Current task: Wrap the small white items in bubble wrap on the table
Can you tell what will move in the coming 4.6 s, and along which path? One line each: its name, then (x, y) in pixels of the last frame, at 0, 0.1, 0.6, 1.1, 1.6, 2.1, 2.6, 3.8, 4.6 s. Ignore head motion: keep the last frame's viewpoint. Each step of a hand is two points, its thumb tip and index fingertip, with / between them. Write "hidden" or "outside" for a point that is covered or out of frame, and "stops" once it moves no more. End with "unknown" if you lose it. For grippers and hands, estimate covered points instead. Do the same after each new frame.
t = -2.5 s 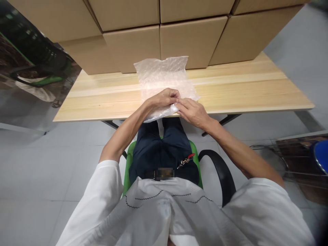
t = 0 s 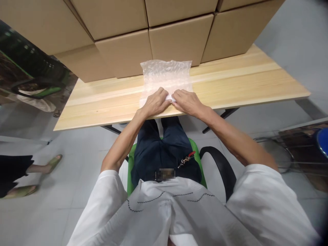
translucent bubble wrap sheet: (167, 83) (169, 82) (168, 82) (167, 80) (164, 83) (164, 82) (164, 84) (166, 83) (165, 91)
small white item: (171, 98) (172, 99) (174, 94) (170, 95) (166, 96) (167, 93) hidden hidden hidden
left hand: (170, 99)/(169, 98) (171, 102)/(169, 100) (170, 93)/(167, 95) (168, 92)/(166, 92) (154, 95)/(156, 96) (156, 93)/(155, 85) (169, 93)/(168, 96) (167, 87)/(164, 90) (168, 85)/(167, 85)
right hand: (174, 102)/(173, 100) (174, 102)/(173, 100) (174, 92)/(173, 93) (173, 100)/(169, 95) (170, 100)/(167, 98) (168, 95)/(166, 96) (171, 93)/(170, 94) (166, 93)/(167, 91) (168, 90)/(166, 88)

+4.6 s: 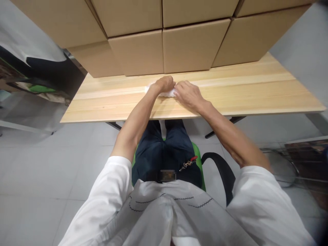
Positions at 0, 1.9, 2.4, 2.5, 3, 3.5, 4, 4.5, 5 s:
translucent bubble wrap sheet: (171, 92) (178, 82) (181, 88) (181, 88) (177, 92) (175, 96) (175, 93) (175, 90) (175, 91)
left hand: (175, 87)/(174, 86) (179, 97)/(179, 80) (180, 99)/(180, 89) (177, 98)/(180, 90) (175, 97)/(175, 88) (178, 88)/(173, 83) (180, 84)/(175, 86) (182, 88)/(174, 82) (177, 91)/(173, 81)
right hand: (175, 91)/(173, 89) (170, 94)/(169, 79) (174, 88)/(175, 75) (173, 90)/(172, 81) (179, 99)/(175, 86) (169, 89)/(173, 92) (171, 99)/(170, 83) (175, 97)/(173, 84) (176, 98)/(175, 84)

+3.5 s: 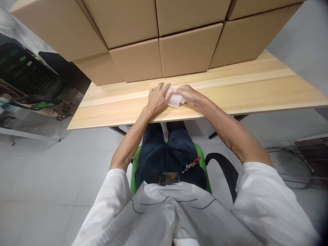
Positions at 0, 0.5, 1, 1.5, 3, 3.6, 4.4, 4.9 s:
translucent bubble wrap sheet: (175, 98) (175, 96) (174, 93) (175, 93) (174, 94) (174, 94) (168, 93) (169, 99)
left hand: (177, 91)/(173, 86) (179, 87)/(175, 89) (181, 90)/(173, 85) (176, 94)/(172, 85) (152, 105)/(150, 114) (152, 105)/(149, 115) (153, 105)/(151, 116) (154, 107)/(152, 117)
right hand: (168, 92)/(172, 95) (171, 101)/(170, 87) (175, 99)/(172, 87) (176, 100)/(175, 87) (197, 82)/(200, 94) (202, 82)/(200, 89) (167, 100)/(164, 89) (164, 96)/(170, 86)

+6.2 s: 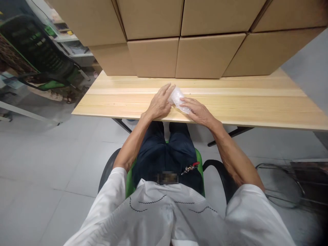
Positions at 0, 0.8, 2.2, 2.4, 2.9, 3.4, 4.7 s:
translucent bubble wrap sheet: (179, 99) (175, 86) (174, 98) (174, 98) (179, 100) (180, 100) (181, 96)
small white item: hidden hidden hidden hidden (190, 91) (193, 86) (203, 88)
right hand: (185, 112)/(177, 108) (176, 100)/(174, 91) (170, 97)/(172, 94) (173, 97)/(172, 96) (189, 95)/(190, 93) (182, 96)/(178, 98) (204, 91)/(202, 87)

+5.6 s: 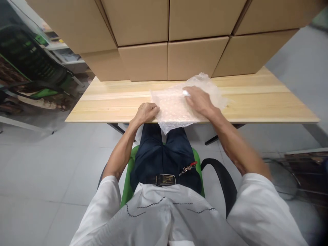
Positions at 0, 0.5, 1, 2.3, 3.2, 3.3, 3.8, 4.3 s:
translucent bubble wrap sheet: (185, 104) (177, 105) (170, 99) (187, 96) (189, 94) (189, 95) (192, 97) (195, 95)
small white item: (186, 93) (174, 101) (176, 104) (169, 103) (175, 104) (175, 105) (174, 109) (181, 108)
left hand: (155, 107)/(156, 112) (158, 130)/(159, 118) (157, 119)/(162, 112) (159, 101)/(163, 99) (168, 101)/(171, 102) (168, 102)/(171, 103) (175, 105)/(174, 105) (176, 98)/(181, 93)
right hand: (190, 96)/(185, 90) (173, 104)/(167, 102) (178, 106)/(169, 101) (168, 106)/(170, 100) (177, 105)/(173, 103) (171, 114)/(167, 112) (176, 114)/(175, 108) (181, 113)/(181, 109)

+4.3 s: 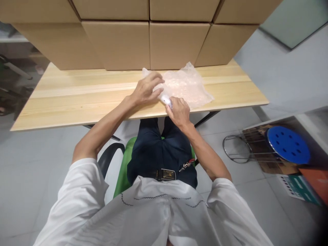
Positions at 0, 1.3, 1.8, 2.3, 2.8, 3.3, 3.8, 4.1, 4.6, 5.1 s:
small white item: (168, 101) (182, 99) (182, 98) (186, 94) hidden hidden hidden hidden hidden hidden
left hand: (162, 91)/(167, 85) (177, 93)/(171, 96) (181, 99)/(177, 98) (181, 89)/(176, 91) (179, 87)/(177, 88) (180, 98)/(185, 92) (181, 99)/(182, 94) (182, 98)/(183, 93) (182, 91)/(181, 88) (181, 83)/(177, 88)
right hand: (169, 106)/(167, 101) (189, 104)/(184, 99) (183, 100)/(181, 98) (190, 89)/(187, 94) (183, 97)/(180, 90) (181, 95)/(180, 90) unknown

